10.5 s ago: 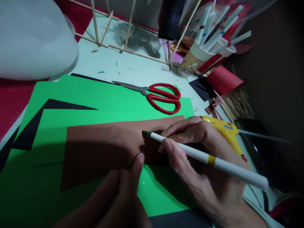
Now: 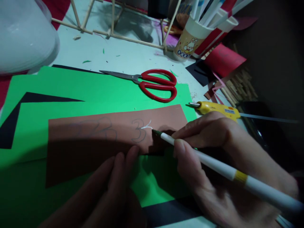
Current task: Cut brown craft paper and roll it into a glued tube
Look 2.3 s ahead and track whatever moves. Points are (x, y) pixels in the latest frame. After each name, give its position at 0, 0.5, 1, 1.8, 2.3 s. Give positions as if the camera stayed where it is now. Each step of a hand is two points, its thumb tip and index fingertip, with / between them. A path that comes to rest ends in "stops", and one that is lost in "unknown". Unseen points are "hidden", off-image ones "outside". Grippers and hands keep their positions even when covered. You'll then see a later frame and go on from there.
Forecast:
white marker with yellow band: (226, 171) hidden (208, 190) (258, 117) (199, 181)
brown craft paper strip: hidden hidden (120, 139) (120, 137) (108, 138)
right hand: (177, 140)/(181, 153) (175, 153)/(178, 173) (161, 157)/(168, 172) (223, 103)/(230, 119) (189, 179)/(159, 168)

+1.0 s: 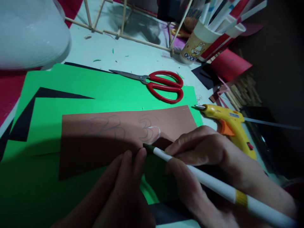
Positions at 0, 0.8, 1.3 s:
white marker with yellow band: (221, 188) (269, 121) (208, 181)
brown craft paper strip: (126, 137) (127, 135) (115, 136)
left hand: (135, 199)/(139, 187) (128, 186)/(132, 197) (118, 209)/(134, 184)
right hand: (171, 156)/(179, 170) (234, 107)/(241, 122) (197, 179)/(168, 167)

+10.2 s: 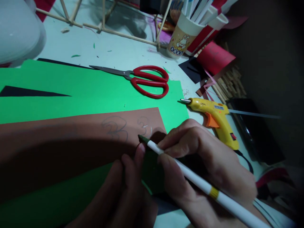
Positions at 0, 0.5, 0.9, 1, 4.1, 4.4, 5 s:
white marker with yellow band: (202, 184) (202, 184) (230, 166) (232, 161) (215, 168) (223, 175) (212, 203)
left hand: (145, 195)/(150, 176) (144, 197)/(148, 177) (145, 198)/(142, 186) (147, 198)/(142, 187) unknown
right hand: (160, 154)/(169, 164) (159, 157)/(168, 165) (184, 137)/(192, 148) (188, 132)/(196, 141) (178, 145)/(188, 152) (182, 145)/(194, 156) (178, 171)/(191, 190)

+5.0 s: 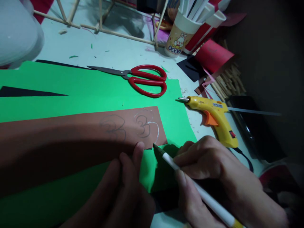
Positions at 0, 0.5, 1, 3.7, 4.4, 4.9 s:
white marker with yellow band: (209, 200) (206, 200) (197, 195) (248, 192) hidden (232, 205)
brown craft paper strip: (76, 146) (78, 147) hidden (85, 143) stops
left hand: (136, 203)/(144, 179) (139, 194)/(144, 182) unknown
right hand: (175, 168)/(188, 187) (165, 163)/(174, 180) (158, 160)/(164, 171) (256, 168)/(238, 183) (229, 186)/(223, 201) (222, 186)/(214, 198)

